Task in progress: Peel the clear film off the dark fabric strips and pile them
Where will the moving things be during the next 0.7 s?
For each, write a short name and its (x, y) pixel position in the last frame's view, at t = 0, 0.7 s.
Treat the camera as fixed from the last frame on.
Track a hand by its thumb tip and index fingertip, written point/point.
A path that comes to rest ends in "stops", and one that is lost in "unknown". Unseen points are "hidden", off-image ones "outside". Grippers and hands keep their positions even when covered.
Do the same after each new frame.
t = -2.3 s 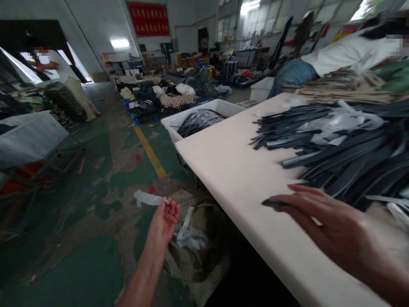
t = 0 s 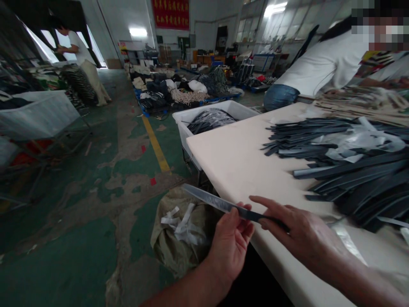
dark fabric strip: (251, 215) (264, 219)
narrow clear film sleeve: (208, 198) (220, 198)
right hand: (268, 215)/(255, 197) (279, 220)/(266, 199)

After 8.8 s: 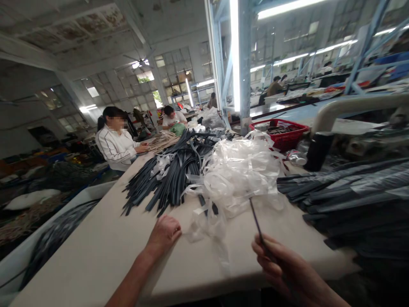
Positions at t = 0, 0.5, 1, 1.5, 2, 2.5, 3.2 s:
dark fabric strip: (259, 232) (226, 245) (222, 252) outside outside outside outside
right hand: (261, 239)/(256, 244) (206, 217)/(208, 219) (208, 232)/(206, 234) outside outside outside outside

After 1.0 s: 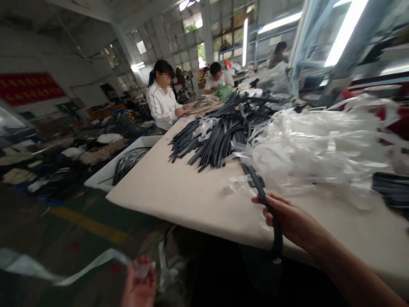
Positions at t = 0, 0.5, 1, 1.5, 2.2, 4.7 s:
dark fabric strip: (273, 220) (204, 277) (201, 281) (203, 249) (218, 261) (225, 258)
long clear film sleeve: hidden (192, 249) (196, 248) (194, 259) (187, 255) (204, 248)
right hand: (260, 198)/(255, 199) (217, 281)/(214, 288) (212, 275)/(207, 275) (205, 259)/(209, 266) (224, 263)/(227, 270) unknown

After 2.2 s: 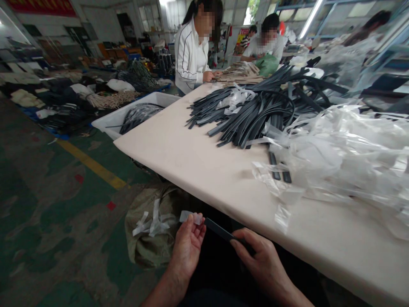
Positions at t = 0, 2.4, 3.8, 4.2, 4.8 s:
dark fabric strip: (224, 234) (242, 238) (231, 247) (226, 250) (215, 222)
long clear film sleeve: (191, 218) (218, 220) (215, 223) (235, 255) hidden
left hand: (191, 214)/(193, 217) (222, 222)/(231, 222) (224, 232)/(239, 232) (169, 212)/(176, 209) (217, 235)/(224, 237)

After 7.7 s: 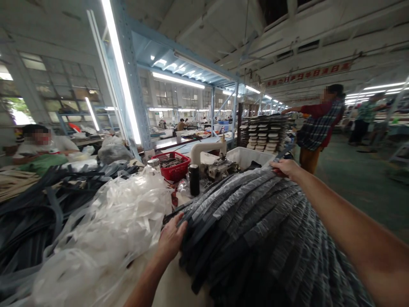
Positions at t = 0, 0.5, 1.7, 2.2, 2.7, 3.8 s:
left hand: (183, 222)/(183, 215) (195, 223)/(192, 224) outside unknown

